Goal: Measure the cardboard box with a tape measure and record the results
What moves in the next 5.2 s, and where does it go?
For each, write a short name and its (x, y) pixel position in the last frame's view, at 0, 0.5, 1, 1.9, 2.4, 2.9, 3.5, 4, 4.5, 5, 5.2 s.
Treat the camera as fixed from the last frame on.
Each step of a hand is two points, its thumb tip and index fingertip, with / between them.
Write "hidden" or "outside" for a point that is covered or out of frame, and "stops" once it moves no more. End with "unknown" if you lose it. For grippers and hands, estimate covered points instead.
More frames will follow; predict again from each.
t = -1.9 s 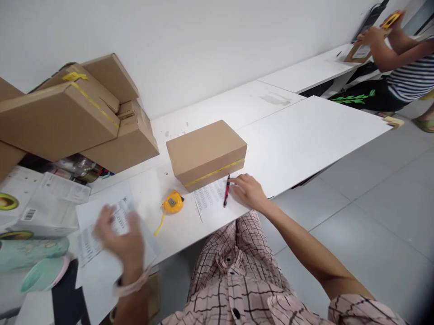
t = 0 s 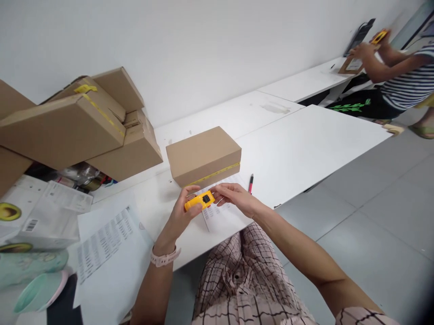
cardboard box with yellow tape stripe: (204, 158) (204, 158) (204, 158) (204, 158) (204, 158) (204, 158) (198, 161) (197, 149) stops
yellow tape measure: (201, 201) (137, 170) (147, 169) (150, 162) (211, 192) (217, 193) (167, 191) (165, 176) (212, 202) (213, 207) (214, 206)
left hand: (203, 201)/(199, 188) (127, 162)/(127, 164) (140, 161)/(138, 161) (143, 155)/(144, 154) (204, 186)/(212, 179) (208, 183)/(216, 182) (168, 189)/(165, 181) (172, 173)/(164, 162) (215, 197)/(214, 190) (214, 206)/(215, 193) (215, 206)/(216, 193)
right hand: (212, 186)/(210, 195) (232, 118)/(241, 123) (222, 137)/(226, 141) (221, 134)/(226, 141) (186, 130)/(190, 135) (185, 135)/(193, 140) (222, 148)/(224, 136) (211, 120)/(207, 124) (216, 126)/(199, 116) (210, 126)/(198, 122) (212, 125)/(198, 122)

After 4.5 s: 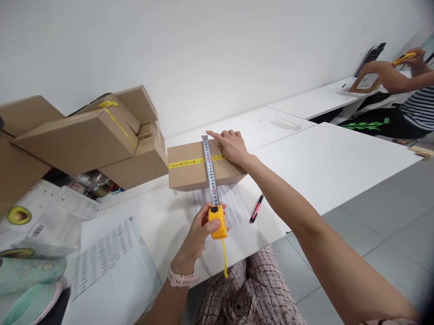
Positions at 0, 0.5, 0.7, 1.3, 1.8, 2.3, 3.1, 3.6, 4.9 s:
cardboard box with yellow tape stripe: (205, 164) (206, 164) (206, 164) (207, 169) (203, 177) stops
yellow tape measure: (217, 222) (218, 227) (219, 227) (222, 250) (225, 255) (229, 259) (191, 171) (188, 172) (188, 172)
red and black pen: (256, 209) (256, 209) (256, 209) (256, 209) (256, 209) (259, 210) (263, 212) (268, 217) (258, 217)
left hand: (220, 219)/(220, 210) (219, 229)/(221, 212) (220, 229)/(221, 213) (229, 266)/(222, 237) (232, 274)/(224, 242) (240, 281)/(219, 229) (203, 187)/(197, 173) (242, 266)/(246, 232) (243, 264)/(241, 228)
right hand: (224, 142)/(208, 132) (219, 142)/(207, 138) (221, 141)/(207, 138) (209, 154)/(214, 142) (225, 180)/(222, 171) (242, 205)/(234, 201) (263, 201)/(259, 200) (254, 207)/(253, 213) (241, 216)/(251, 222)

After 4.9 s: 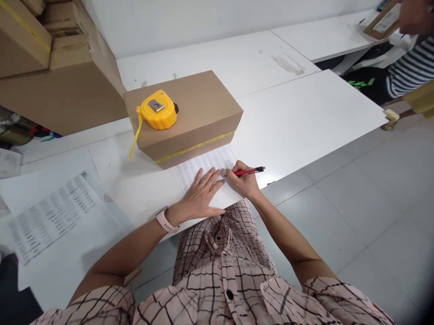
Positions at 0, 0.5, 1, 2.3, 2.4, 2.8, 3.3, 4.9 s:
yellow tape measure: (159, 110) (159, 110) (159, 110) (159, 110) (159, 110) (159, 110) (161, 109) (96, 116)
red and black pen: (245, 172) (246, 171) (247, 171) (250, 169) (248, 170) (255, 161) (250, 166) (250, 166)
left hand: (224, 212)/(225, 182) (224, 212)/(224, 182) (224, 212)/(225, 182) (224, 212)/(225, 182) (224, 212)/(225, 182) (225, 204)/(224, 178) (183, 123)/(161, 90) (89, 104)/(104, 103)
right hand: (227, 170)/(237, 177) (228, 170)/(236, 176) (228, 170)/(237, 176) (230, 169)/(238, 175) (230, 168)/(238, 175) (251, 158)/(245, 150) (260, 150)/(252, 144) (214, 89)/(220, 98)

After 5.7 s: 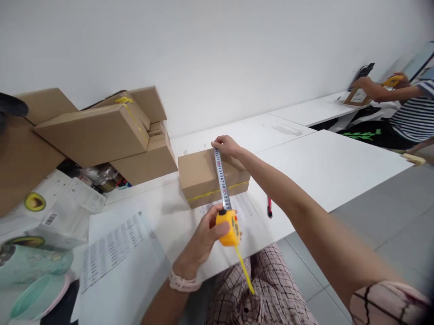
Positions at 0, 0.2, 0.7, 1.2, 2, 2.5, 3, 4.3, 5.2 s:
cardboard box with yellow tape stripe: (212, 177) (212, 177) (212, 177) (212, 174) (207, 153) (207, 152) (208, 153) (209, 160) (210, 167)
yellow tape measure: (229, 227) (231, 204) (235, 206) (185, 207) (182, 163) (224, 192) (224, 200) (212, 222) (230, 247)
left hand: (229, 223)/(230, 210) (233, 194)/(233, 195) (236, 195)/(236, 195) (188, 203)/(182, 198) (189, 158)/(180, 155) (231, 189)/(224, 184) (231, 198)/(225, 191) (217, 227)/(210, 206) (240, 263)/(221, 223)
right hand: (211, 143)/(216, 147) (205, 146)/(211, 148) (208, 144)/(212, 148) (242, 159)/(239, 156) (229, 126)/(230, 135) (227, 134)/(214, 123) (222, 132)/(210, 130) (222, 147)/(216, 134) (244, 226)/(236, 219)

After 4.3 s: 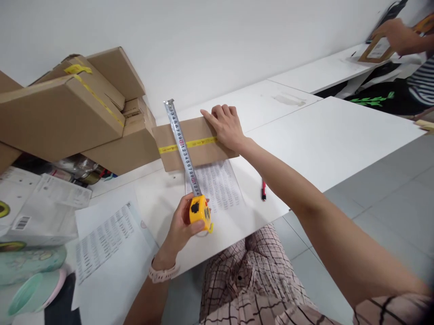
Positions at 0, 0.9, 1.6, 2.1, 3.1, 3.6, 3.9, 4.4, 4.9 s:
cardboard box with yellow tape stripe: (197, 144) (199, 154) stops
yellow tape measure: (200, 214) (221, 238) (204, 201) stops
red and black pen: (263, 189) (263, 189) (268, 174) (253, 186) (256, 185) stops
left hand: (204, 222)/(198, 197) (230, 253)/(210, 214) (239, 221)/(237, 205) (251, 233)/(247, 206) unknown
right hand: (209, 128)/(200, 112) (235, 216)/(227, 209) (264, 182)/(258, 173) (237, 188)/(241, 190) (240, 187)/(250, 192) stops

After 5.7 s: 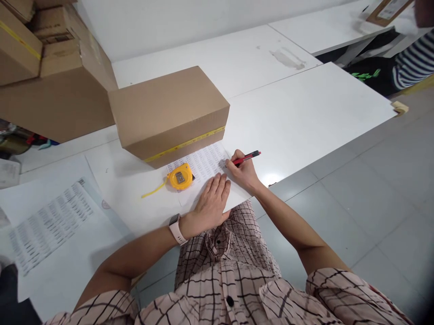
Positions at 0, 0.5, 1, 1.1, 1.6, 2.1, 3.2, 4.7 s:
yellow tape measure: (180, 177) (180, 177) (180, 177) (180, 177) (200, 183) (140, 158) (67, 132) (213, 231)
red and black pen: (243, 159) (243, 158) (240, 157) (238, 157) (224, 156) stops
left hand: (229, 207)/(228, 181) (229, 207)/(228, 181) (230, 209)/(229, 184) (221, 199)/(220, 186) (207, 192)/(198, 168) (145, 166)/(136, 143) (40, 118)/(62, 121) (227, 249)/(219, 214)
right hand: (226, 161)/(235, 166) (227, 160)/(236, 166) (242, 161)/(237, 148) (245, 158)/(240, 144) (231, 163)/(224, 160) (221, 113)/(220, 108) (198, 88)/(205, 97) (234, 1)/(210, 14)

